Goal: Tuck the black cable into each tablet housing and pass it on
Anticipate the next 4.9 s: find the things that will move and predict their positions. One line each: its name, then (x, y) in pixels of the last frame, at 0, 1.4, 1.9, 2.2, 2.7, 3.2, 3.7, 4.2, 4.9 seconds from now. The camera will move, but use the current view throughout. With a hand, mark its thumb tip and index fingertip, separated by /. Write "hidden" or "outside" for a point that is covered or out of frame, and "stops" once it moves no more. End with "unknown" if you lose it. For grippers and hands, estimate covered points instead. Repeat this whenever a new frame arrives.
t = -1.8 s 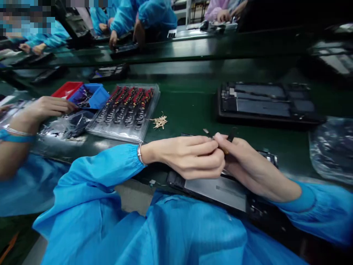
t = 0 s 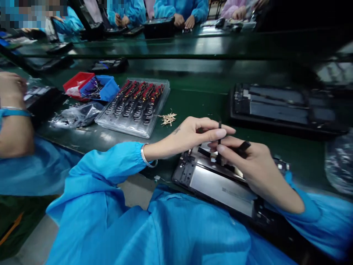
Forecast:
black flex cable: (220, 144) hidden hidden hidden (246, 145) (231, 135) (238, 138) (239, 150) (240, 154)
black tweezers: (240, 148) (279, 150) (287, 155) (293, 158) (303, 164) (274, 154) (275, 155) (289, 167) (286, 168)
left hand: (226, 130)/(223, 134) (244, 138)/(232, 138) (153, 180)/(156, 179) (154, 186)/(157, 183) (241, 153)/(215, 156) (239, 134)/(220, 139) (248, 144)/(237, 148) (218, 144)/(208, 145) (225, 151)/(224, 149)
right hand: (217, 146)/(214, 153) (233, 142)/(234, 151) unknown

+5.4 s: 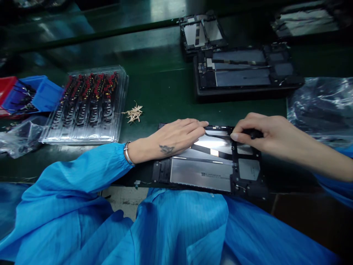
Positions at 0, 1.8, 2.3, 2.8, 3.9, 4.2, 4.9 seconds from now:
black flex cable: (216, 132) (235, 137) (225, 129) hidden hidden hidden hidden
open black tablet housing: (208, 160) (208, 160) (208, 154) hidden (250, 125) (320, 78) (203, 162)
black tweezers: (253, 133) hidden (243, 208) hidden (325, 149) outside (215, 181)
left hand: (194, 137)/(198, 138) (214, 137)/(224, 127) (215, 120)/(212, 121) (227, 79)/(211, 100) (212, 95)/(195, 117) (228, 101)/(201, 105) (156, 132)/(158, 124)

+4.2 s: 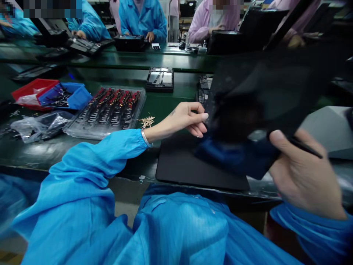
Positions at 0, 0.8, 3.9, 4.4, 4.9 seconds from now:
open black tablet housing: (265, 110) (200, 166) (269, 87) stops
black tweezers: (302, 146) (210, 178) (335, 166) (334, 167) outside
left hand: (219, 114)/(203, 117) (164, 137)/(164, 133) unknown
right hand: (272, 129)/(273, 126) (208, 190)/(196, 177) (317, 159)/(309, 158) (314, 160)/(308, 158) (346, 172)/(333, 168)

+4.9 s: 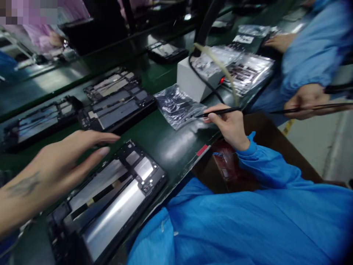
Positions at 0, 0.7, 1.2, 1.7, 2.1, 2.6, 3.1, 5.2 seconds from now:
black tweezers: (218, 112) outside (267, 135) (176, 144) (99, 152) (96, 155) (94, 156) (59, 189)
right hand: (206, 115)/(203, 114) outside/(341, 117) (324, 108)/(306, 103) unknown

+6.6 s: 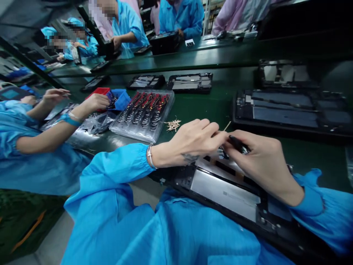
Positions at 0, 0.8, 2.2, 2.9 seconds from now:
black flex cable: (222, 149) (226, 139) (268, 145) (255, 135)
open black tablet housing: (287, 74) (287, 74) (322, 68) (299, 100)
black tweezers: (237, 144) (246, 132) (298, 134) (281, 128)
left hand: (215, 132)/(209, 137) (215, 117)/(216, 121) (283, 52)/(284, 51) (265, 114)/(265, 122)
right hand: (222, 140)/(221, 145) (221, 133)/(222, 136) (261, 136)/(261, 140) (248, 130)/(251, 134)

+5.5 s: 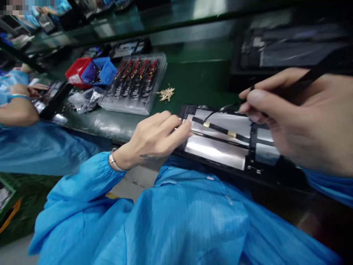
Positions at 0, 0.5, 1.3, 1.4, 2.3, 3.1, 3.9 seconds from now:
black flex cable: (221, 110) (236, 94) (237, 120) (236, 122) (238, 118) stops
black tweezers: (295, 87) (294, 75) (280, 117) (280, 119) (276, 117) (282, 113) (270, 121)
left hand: (189, 133)/(189, 125) (250, 75)/(228, 90) (205, 98)/(210, 98) (206, 100)/(209, 103) (215, 116)/(222, 118) (215, 117)/(220, 119) (216, 116)/(229, 114)
right hand: (246, 93)/(247, 96) (254, 77)/(244, 84) (261, 119)/(257, 124) (260, 120)/(256, 124) (256, 118)/(255, 124) (252, 114)/(260, 123) (255, 120)/(258, 126)

